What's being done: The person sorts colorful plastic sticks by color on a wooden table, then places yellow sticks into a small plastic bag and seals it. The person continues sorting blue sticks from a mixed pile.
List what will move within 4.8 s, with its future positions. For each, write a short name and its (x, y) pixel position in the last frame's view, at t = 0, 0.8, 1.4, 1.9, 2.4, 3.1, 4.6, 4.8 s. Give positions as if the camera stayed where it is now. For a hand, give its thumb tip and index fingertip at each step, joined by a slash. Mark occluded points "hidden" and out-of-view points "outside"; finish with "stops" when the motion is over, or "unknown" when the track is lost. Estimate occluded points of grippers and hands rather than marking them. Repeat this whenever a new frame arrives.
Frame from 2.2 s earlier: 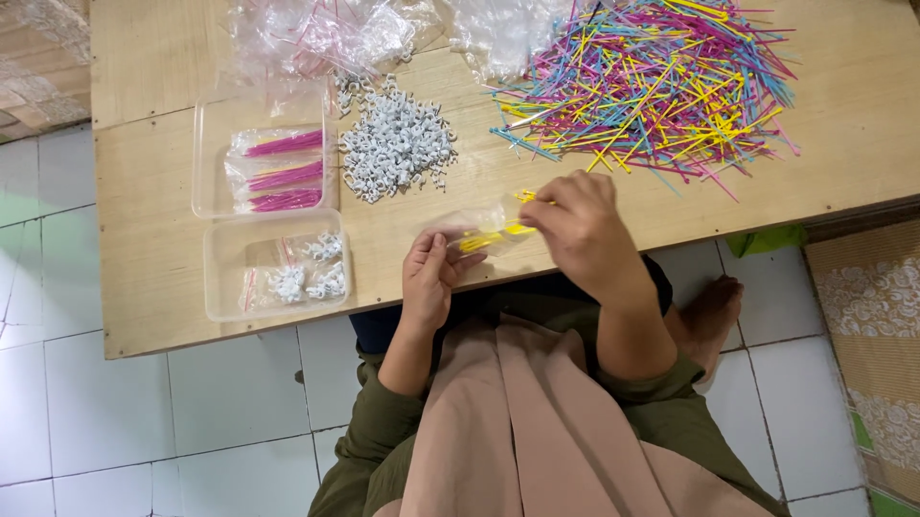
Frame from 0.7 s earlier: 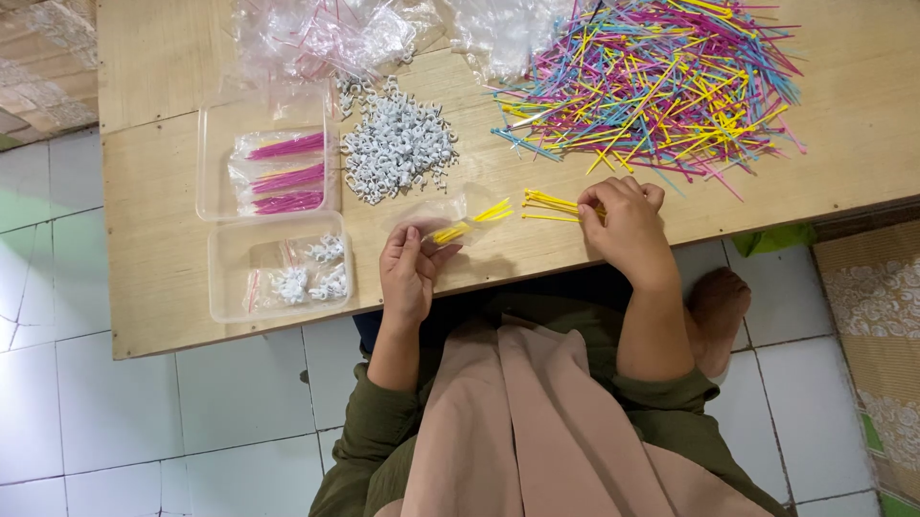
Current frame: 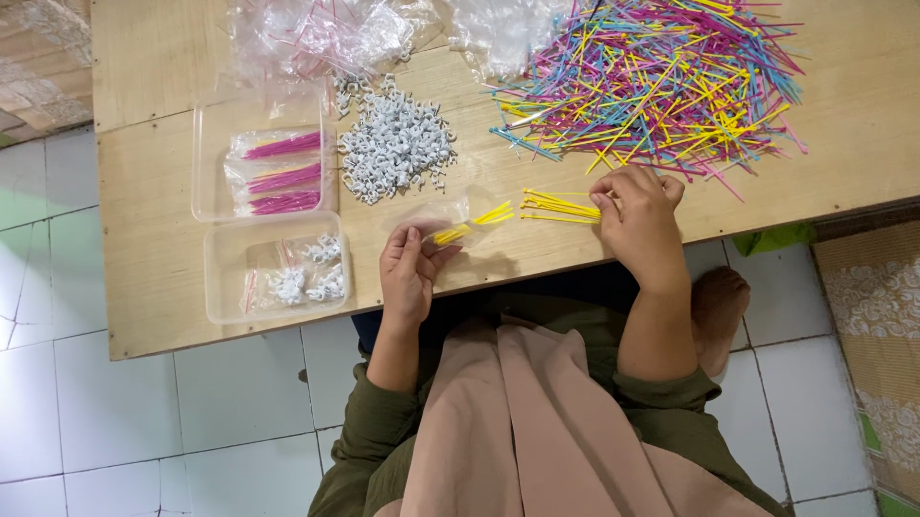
small clear plastic bag with yellow sticks: (446, 227) (446, 230) (443, 226) (471, 237) (440, 235) (450, 236) (449, 239) (471, 244)
bunch of yellow plastic sticks: (561, 207) (558, 205) (555, 202) (530, 186) (552, 202) (538, 199) stops
left hand: (411, 232)/(420, 225) (411, 233)/(422, 228) (409, 232)/(418, 225) (437, 235)/(452, 230) (406, 241)/(416, 234) (416, 237)/(428, 233) (416, 239)/(429, 235) (438, 241)/(452, 235)
right hand: (594, 197)/(593, 196) (565, 218)/(576, 197) (572, 200)/(578, 202) (515, 218)/(519, 220) (566, 218)/(573, 214) (558, 207)/(561, 210) (559, 208)/(564, 210) (511, 236)/(518, 240)

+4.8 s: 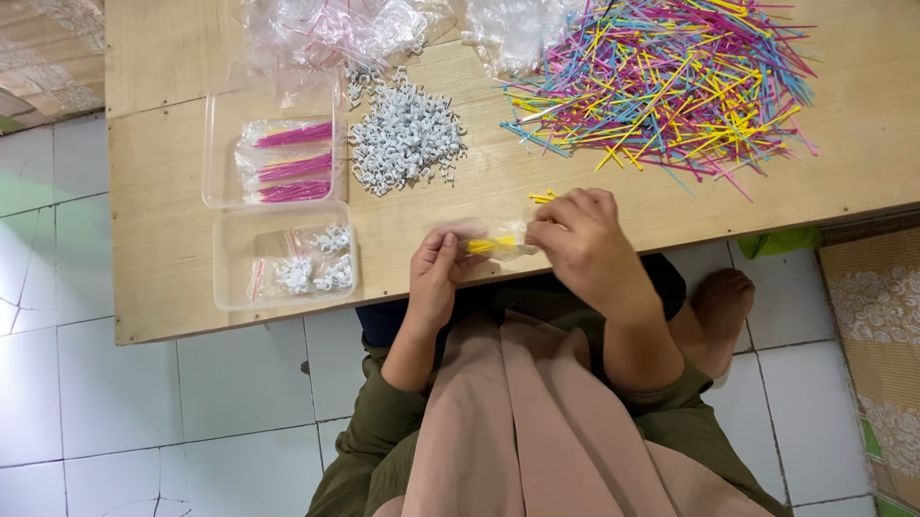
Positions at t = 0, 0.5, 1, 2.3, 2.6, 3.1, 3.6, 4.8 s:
small clear plastic bag with yellow sticks: (480, 241) (460, 235) (460, 233) (454, 230) (454, 230) (467, 230) (456, 230) (480, 233)
bunch of yellow plastic sticks: (543, 197) (557, 200) (567, 205) (559, 205) (558, 208) (527, 219) (504, 217) (503, 229)
left hand: (447, 237)/(461, 232) (426, 235)/(439, 229) (427, 233)/(439, 231) (418, 235)/(428, 229) (418, 233)/(428, 229) (432, 229)/(446, 225) (418, 233)/(430, 228) (431, 237)/(445, 232)
right hand: (522, 234)/(529, 238) (576, 208)/(586, 207) (597, 193)/(598, 196) (578, 209)/(582, 211) (577, 212)/(580, 210) (547, 203)/(547, 212) (583, 219)/(591, 203) (533, 221)/(529, 182)

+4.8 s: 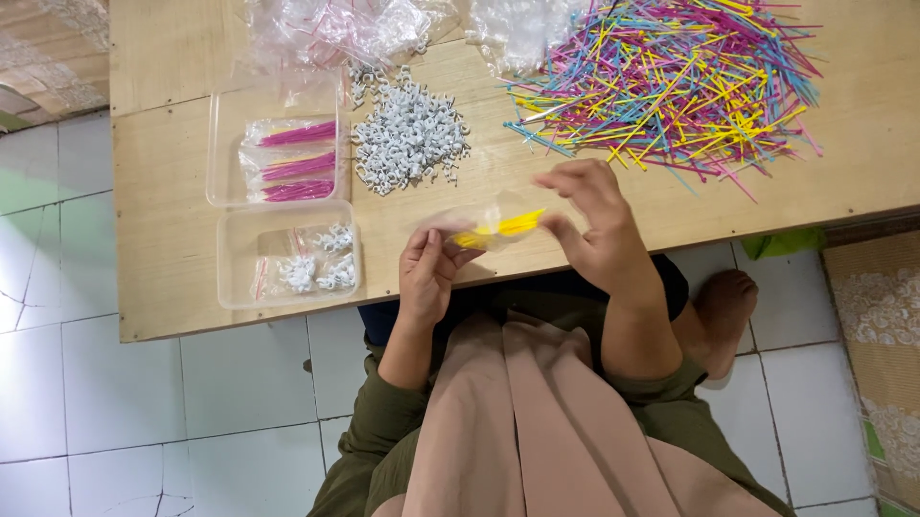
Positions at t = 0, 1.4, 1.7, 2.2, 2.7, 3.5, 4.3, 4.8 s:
small clear plastic bag with yellow sticks: (480, 231) (498, 220) (499, 216) (487, 210) (508, 215) (512, 214) (506, 198) (537, 217)
bunch of yellow plastic sticks: (503, 227) (507, 220) (505, 218) (489, 217) (513, 219) (514, 221) (511, 202) (553, 212)
left hand: (431, 235)/(445, 230) (477, 235)/(485, 219) (458, 223)/(481, 216) (442, 219)/(466, 211) (447, 222)/(470, 215) (450, 213)/(475, 206) (438, 214)/(469, 204) (495, 261)/(491, 174)
right hand: (533, 218)/(529, 180) (489, 223)/(495, 142) (503, 174)/(506, 168) (503, 191)/(510, 158) (536, 163)/(534, 165) (586, 144)/(577, 147) (517, 240)/(508, 164) (514, 237)/(498, 234)

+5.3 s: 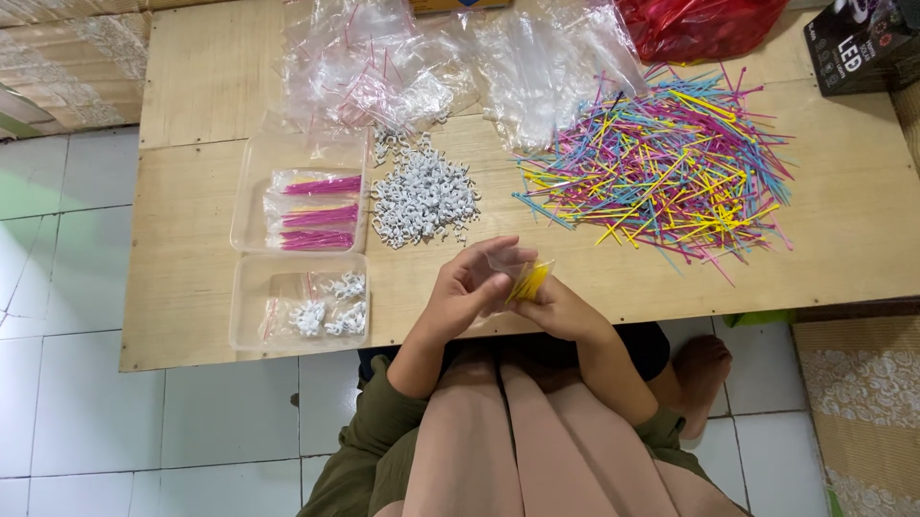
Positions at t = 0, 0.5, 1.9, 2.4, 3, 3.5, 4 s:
small clear plastic bag with yellow sticks: (523, 280) (491, 274) (452, 301) (324, 238) (320, 243) (322, 224) (322, 224)
bunch of yellow plastic sticks: (529, 281) (492, 276) (453, 301) (329, 238) (322, 244) (324, 224) (324, 224)
left hand: (512, 278)/(516, 236) (467, 240)/(472, 229) (435, 284)/(448, 262) (269, 229)/(266, 226) (282, 244)/(269, 222) (410, 271)/(400, 243) (524, 216)/(525, 203)
right hand: (514, 311)/(499, 296) (522, 290)/(489, 260) (457, 316)/(456, 309) (370, 244)/(366, 228) (342, 226)/(346, 224) (411, 217)/(408, 202) (554, 206)/(550, 197)

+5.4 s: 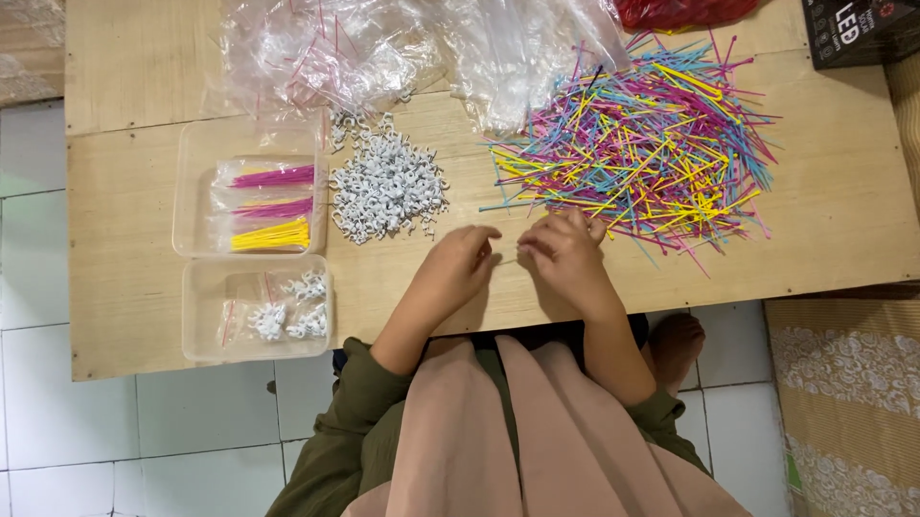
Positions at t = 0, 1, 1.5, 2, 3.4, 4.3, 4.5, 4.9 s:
bunch of blue plastic sticks: (510, 260) (509, 267) (519, 266) (542, 257) stops
left hand: (490, 261)/(500, 239) (480, 234)/(472, 232) (497, 268)/(494, 259) (501, 189)/(493, 186) (542, 207)/(542, 197) (519, 206)/(512, 205) (502, 233)/(494, 233) (497, 274)/(494, 267)
right hand: (520, 250)/(519, 246) (513, 219)/(507, 200) (529, 242)/(525, 238) (518, 194)/(509, 178) (566, 203)/(562, 199) (561, 207)/(561, 193) (543, 230)/(545, 218) (543, 274)/(545, 264)

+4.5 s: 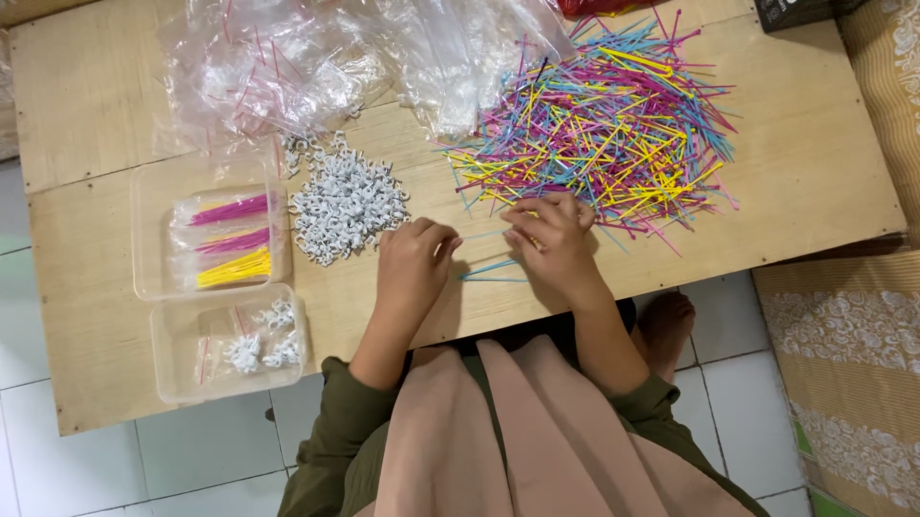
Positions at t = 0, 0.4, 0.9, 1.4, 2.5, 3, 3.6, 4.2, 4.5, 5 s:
bunch of blue plastic sticks: (492, 270) (491, 271) (517, 279) (517, 279) (517, 279) (517, 279) (486, 278) (496, 269) stops
left hand: (462, 242)/(454, 242) (464, 282)/(461, 275) (530, 233)/(526, 226) (531, 234)/(532, 223) (506, 204)/(504, 191) (496, 210)/(497, 202) (468, 273)/(468, 259) (478, 188)/(475, 177) (480, 187)/(477, 180) (481, 190)/(474, 189)
right hand: (504, 233)/(504, 221) (510, 277)/(510, 266) (566, 198)/(571, 186) (524, 236)/(530, 231) (532, 196)/(526, 184) (515, 203)/(514, 194) (500, 270)/(500, 263) (512, 171)/(511, 159) (512, 171)/(511, 163) (513, 174)/(513, 166)

